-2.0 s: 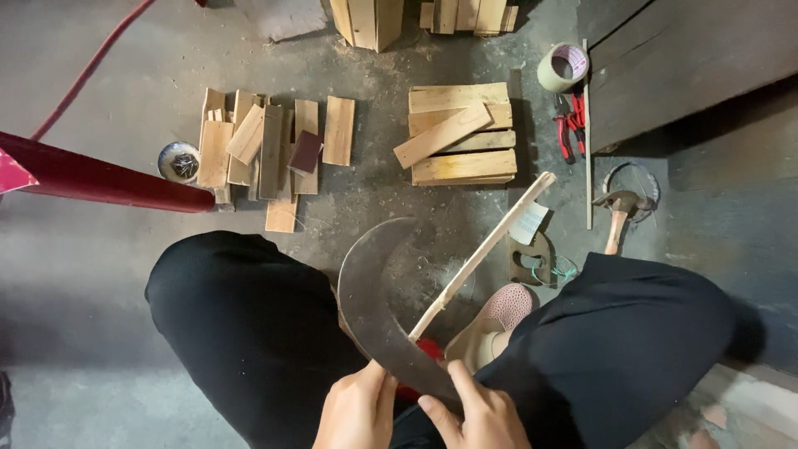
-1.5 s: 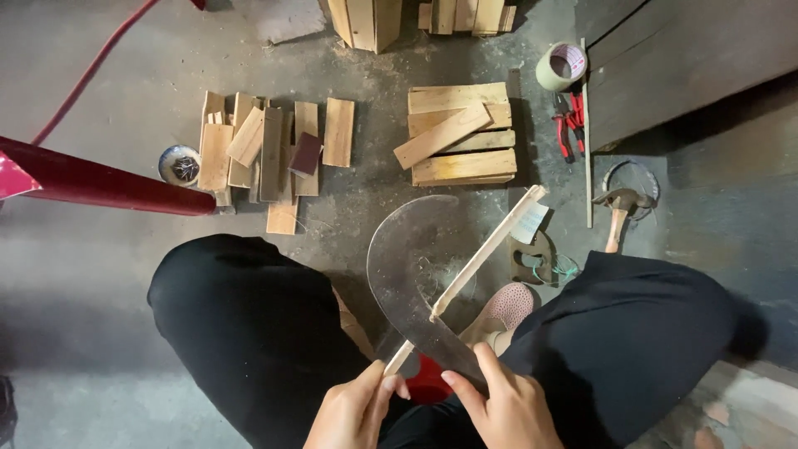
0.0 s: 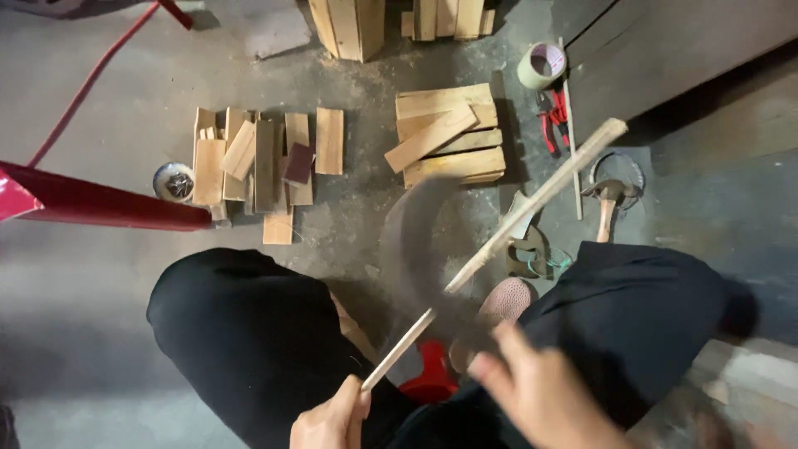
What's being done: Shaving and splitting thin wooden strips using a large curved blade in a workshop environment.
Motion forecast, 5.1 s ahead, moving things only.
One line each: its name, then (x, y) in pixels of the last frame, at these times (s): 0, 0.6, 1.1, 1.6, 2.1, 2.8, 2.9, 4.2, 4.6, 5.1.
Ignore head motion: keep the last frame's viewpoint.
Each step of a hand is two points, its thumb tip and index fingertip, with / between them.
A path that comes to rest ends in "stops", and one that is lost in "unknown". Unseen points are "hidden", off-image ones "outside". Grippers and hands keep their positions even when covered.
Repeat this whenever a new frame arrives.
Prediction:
large curved billhook: (430, 297) (461, 269) (415, 323) (489, 269) (478, 284) (797, 314) outside hidden (522, 212) (517, 196)
long thin wooden strip: (480, 259) (477, 252) (475, 263) (472, 286) (471, 312) (337, 306) (252, 286) (242, 251) (347, 187) (370, 174)
left hand: (359, 397)/(360, 414) (358, 401)/(358, 424) (356, 396)/(355, 421) (360, 411)/(361, 432) (412, 391)/(406, 339) (325, 335)/(330, 342) (244, 323)/(268, 316) (255, 270)/(255, 284) (359, 184)/(355, 207) (382, 169)/(370, 188)
right hand: (481, 363)/(492, 341) (501, 339)/(520, 310) (476, 382)/(491, 349) (523, 330)/(482, 284) (514, 344)/(462, 306) (702, 404)/(660, 317) (748, 399)/(726, 319) unknown

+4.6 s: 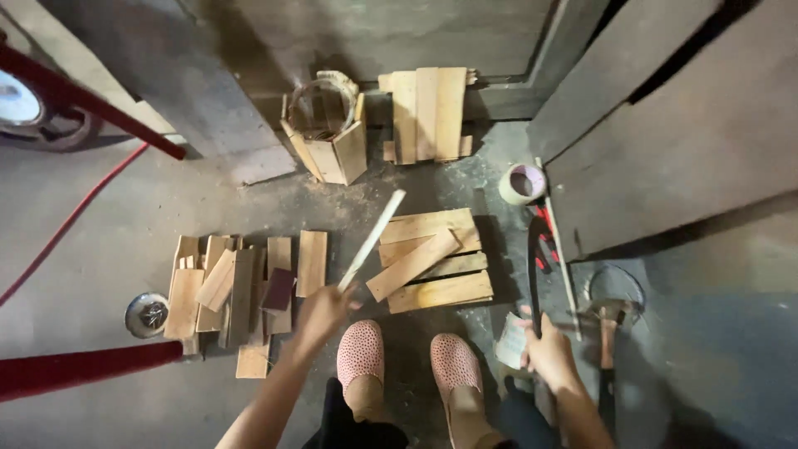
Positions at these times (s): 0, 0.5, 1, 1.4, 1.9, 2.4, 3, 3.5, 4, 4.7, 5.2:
large curved billhook: (536, 312) (531, 293) (520, 281) (521, 278) (555, 332) (553, 336) (545, 334) (547, 333) (558, 339) stops
long thin wooden strip: (340, 288) (368, 263) (376, 260) (381, 259) (366, 275) (378, 293) (379, 295) stops
left hand: (353, 287)/(349, 308) (382, 258)/(369, 276) (388, 255)/(379, 273) (393, 251)/(382, 273) (373, 286)/(360, 277) (376, 304)/(376, 288) stops
right hand: (528, 329)/(522, 310) (521, 296)/(514, 280) (513, 290)/(502, 274) (513, 288)/(506, 274) (550, 358)/(563, 333) (548, 347)/(559, 313) (545, 348)/(547, 311) (545, 350)/(547, 312) (552, 347)/(563, 318) (554, 348)/(572, 332) (557, 348)/(574, 331)

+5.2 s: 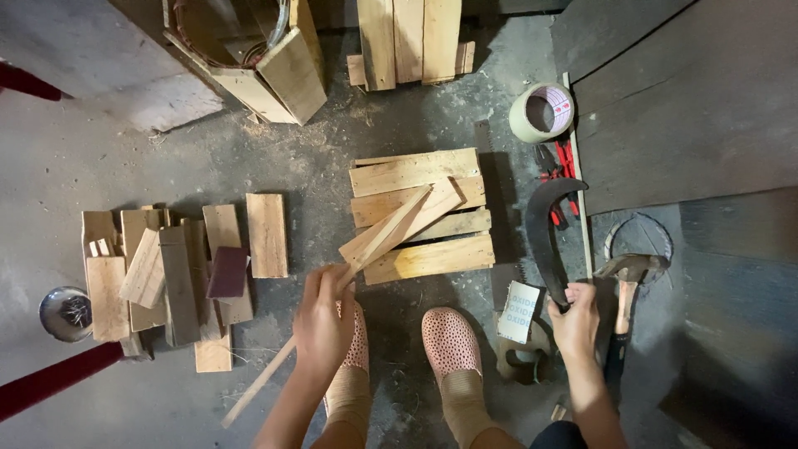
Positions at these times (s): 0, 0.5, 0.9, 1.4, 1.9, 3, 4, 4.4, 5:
large curved billhook: (559, 297) (558, 294) (554, 278) (554, 278) (554, 278) (554, 278) (561, 294) (552, 283) (561, 276)
long thin wooden strip: (344, 281) (343, 279) (316, 265) (286, 246) (194, 260) (215, 324) (411, 230) (414, 222) (425, 226)
short flat wooden plank: (403, 223) (403, 223) (403, 223) (396, 227) (441, 283) (232, 251) stops
left hand: (346, 291)/(342, 269) (342, 291)/(340, 268) (316, 276)/(317, 257) (287, 261)/(292, 247) (211, 275)/(210, 263) (263, 326)/(240, 332) (427, 252)/(416, 225) (415, 243)/(417, 233) (422, 244)/(418, 238)
right hand: (553, 305)/(573, 287) (552, 304)/(572, 285) (521, 269)/(530, 244) (411, 241)/(396, 201) (436, 311)/(453, 273) (502, 362)/(502, 347) (552, 334)/(572, 313) (562, 332)/(569, 309) (564, 335)/(581, 315)

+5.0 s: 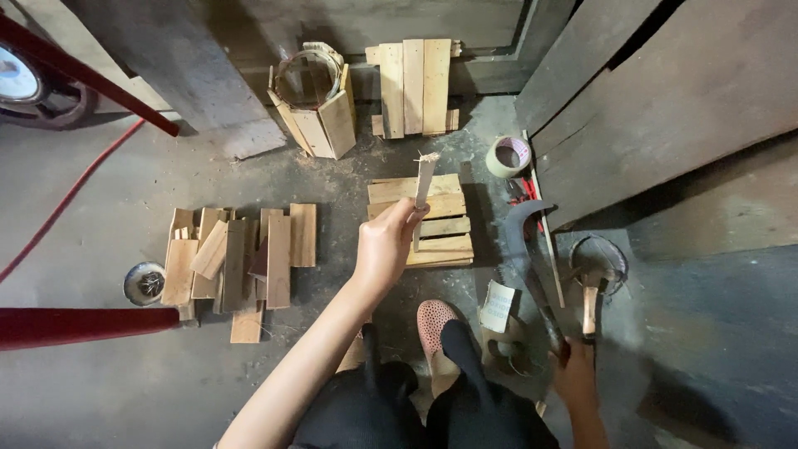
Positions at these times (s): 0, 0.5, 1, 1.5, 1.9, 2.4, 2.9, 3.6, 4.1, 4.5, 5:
large curved billhook: (542, 303) (558, 299) (652, 314) (606, 318) (561, 312) (548, 307) (548, 307) (541, 307) stops
long thin wooden strip: (420, 205) (425, 207) (470, 194) (477, 200) (480, 207) stops
left hand: (419, 217)/(416, 211) (424, 218)/(420, 214) (468, 199)/(460, 199) (472, 214)/(466, 211) (475, 223)/(470, 218) stops
right hand: (551, 358)/(565, 340) (566, 392)/(569, 364) (616, 438)/(598, 410) (571, 439)/(586, 403) (544, 435)/(575, 382) (535, 432)/(564, 380) (533, 430)/(564, 379) (527, 429)/(562, 378) (522, 430)/(563, 380) (524, 430)/(562, 374) (527, 427)/(558, 376)

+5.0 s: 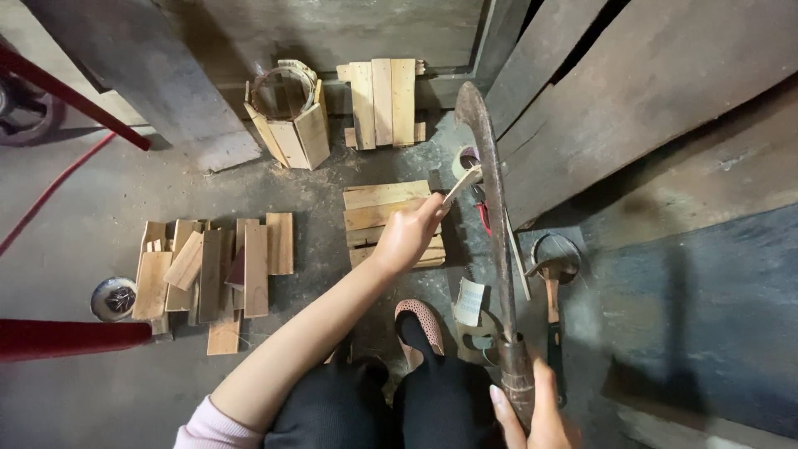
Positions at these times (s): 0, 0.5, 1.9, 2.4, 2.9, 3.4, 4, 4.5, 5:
large curved billhook: (505, 287) (520, 288) (519, 230) (488, 224) (528, 225) (511, 228) (518, 222) (528, 232) (500, 231)
long thin wooden strip: (445, 202) (448, 199) (421, 142) (416, 151) (430, 142) (434, 154) (428, 150) (428, 147) (426, 143)
left hand: (438, 218)/(439, 210) (442, 212)/(442, 206) (411, 159)/(412, 146) (415, 172)/(409, 157) (415, 167)/(409, 168) (415, 185)/(408, 185) (397, 214)/(380, 187) (413, 175)/(405, 179) (404, 199)/(394, 170)
right hand: (498, 399)/(523, 350) (506, 395)/(530, 347) (505, 336)/(521, 284) (488, 326)/(502, 285) (509, 339)/(524, 282) (504, 334)/(514, 285) (509, 326)/(519, 284) (513, 350)/(529, 288) (501, 329)/(513, 282)

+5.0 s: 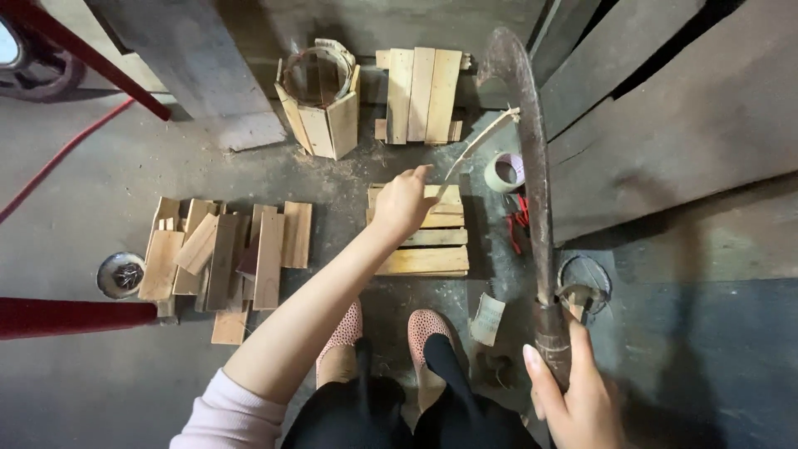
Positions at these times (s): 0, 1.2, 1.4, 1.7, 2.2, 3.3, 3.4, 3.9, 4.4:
large curved billhook: (542, 256) (545, 249) (561, 256) (564, 264) (637, 269) (575, 247) (602, 248) (538, 266) (528, 266)
long thin wooden strip: (471, 148) (474, 160) (479, 152) (473, 161) (518, 123) (487, 165) (500, 150) (461, 166) (458, 167)
left hand: (432, 202)/(425, 169) (456, 180)/(452, 179) (453, 174)/(455, 165) (451, 181)/(449, 176) (382, 240)/(373, 201) (442, 241)/(442, 230) (443, 212)/(442, 213) (434, 203)/(437, 204) (437, 200)/(434, 201)
right hand: (533, 363)/(550, 313) (531, 362)/(550, 313) (539, 372)/(563, 320) (537, 374)/(554, 323) (567, 385)/(592, 324) (555, 373)/(560, 311) (570, 380)/(582, 317) (531, 374)/(551, 332) (521, 364)/(538, 324)

